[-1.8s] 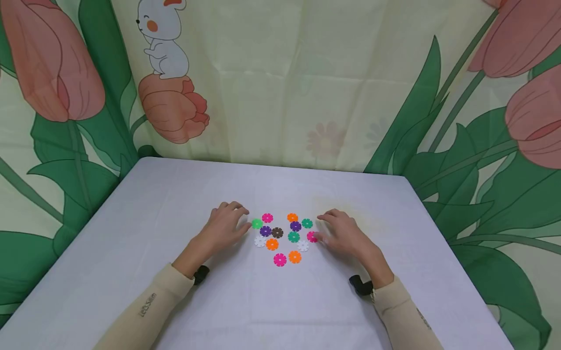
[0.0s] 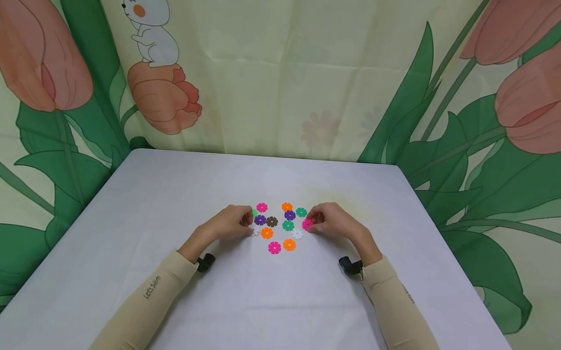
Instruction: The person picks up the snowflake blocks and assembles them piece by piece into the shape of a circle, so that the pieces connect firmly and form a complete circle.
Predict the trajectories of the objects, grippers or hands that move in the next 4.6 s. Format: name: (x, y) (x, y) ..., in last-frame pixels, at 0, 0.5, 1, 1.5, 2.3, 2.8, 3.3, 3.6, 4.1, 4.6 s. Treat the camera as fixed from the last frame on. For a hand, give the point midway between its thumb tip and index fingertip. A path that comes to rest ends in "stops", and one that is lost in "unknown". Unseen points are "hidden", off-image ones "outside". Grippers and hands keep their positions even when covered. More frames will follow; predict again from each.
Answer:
white snowflake block: (256, 231) (256, 229) (258, 224) (262, 221) (272, 223) stops
pink snowflake block: (308, 225) (309, 223) (309, 221) (304, 221) (285, 226) stops
left hand: (254, 230) (255, 232) (258, 229) (262, 225) (271, 228) stops
right hand: (311, 227) (314, 228) (314, 226) (309, 225) (291, 231) stops

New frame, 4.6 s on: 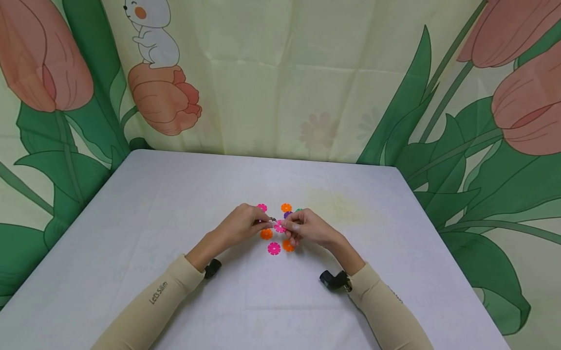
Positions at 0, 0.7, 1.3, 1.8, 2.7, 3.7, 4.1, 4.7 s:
white snowflake block: (274, 223) (271, 220) (270, 218) (268, 215) stops
teal snowflake block: (301, 212) (301, 212) (301, 212) (301, 212) (301, 212) (308, 216) (305, 217) (290, 220)
right hand: (286, 232) (286, 236) (285, 233) (291, 228) (304, 214) (314, 219) (310, 221) (295, 225)

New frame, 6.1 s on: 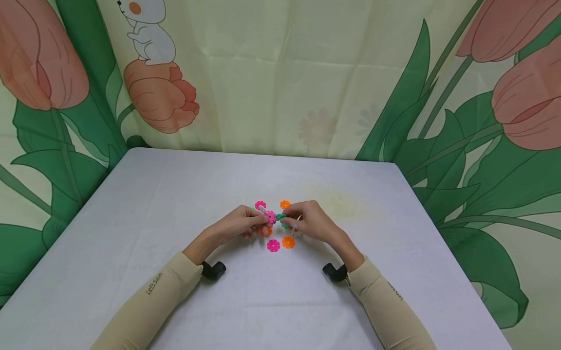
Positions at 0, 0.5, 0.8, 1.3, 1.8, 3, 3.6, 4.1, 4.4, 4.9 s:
right hand: (284, 224) (284, 223) (284, 223) (284, 224) (283, 224) (300, 234) stops

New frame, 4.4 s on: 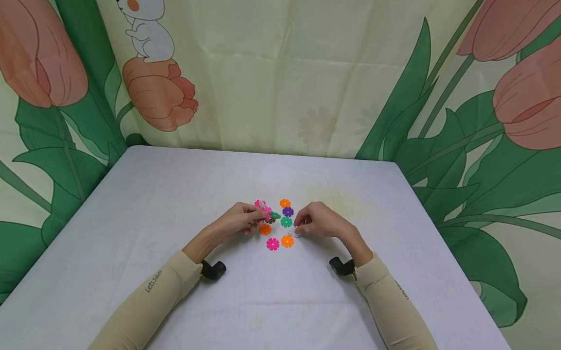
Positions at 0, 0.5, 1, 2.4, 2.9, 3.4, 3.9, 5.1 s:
white snowflake block: (296, 229) (293, 228) (287, 219) (284, 221) (284, 222) (284, 222) (281, 220) (275, 224)
left hand: (268, 220) (268, 220) (269, 220) (269, 221) (270, 222) (269, 223) (267, 221) (273, 233)
right hand: (298, 232) (298, 229) (293, 221) (289, 223) (289, 223) (288, 222) (286, 223) (282, 230)

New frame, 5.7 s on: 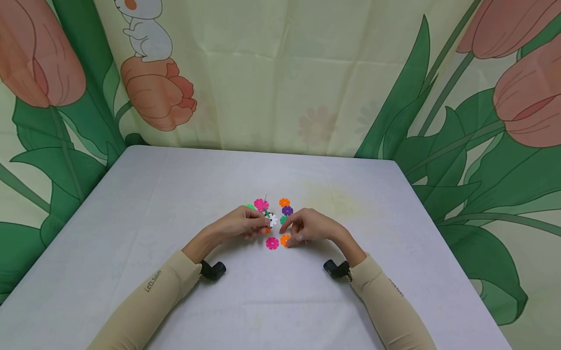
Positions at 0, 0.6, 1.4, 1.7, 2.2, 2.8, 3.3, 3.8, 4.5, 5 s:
orange snowflake block: (286, 240) (288, 237) (293, 239) (293, 239) (284, 223) (280, 221) stops
right hand: (289, 240) (291, 239) (298, 240) (298, 240) (290, 228) (284, 226) stops

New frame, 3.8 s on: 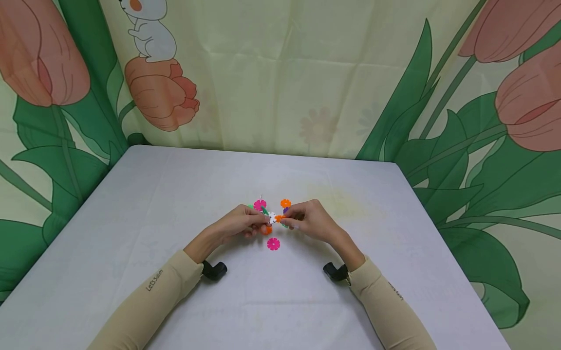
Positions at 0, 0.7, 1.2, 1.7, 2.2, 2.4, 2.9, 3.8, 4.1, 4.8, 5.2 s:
right hand: (285, 225) (284, 225) (284, 226) (283, 228) (283, 227) (283, 227) (281, 222) (288, 226) (290, 225) (298, 229) (298, 228)

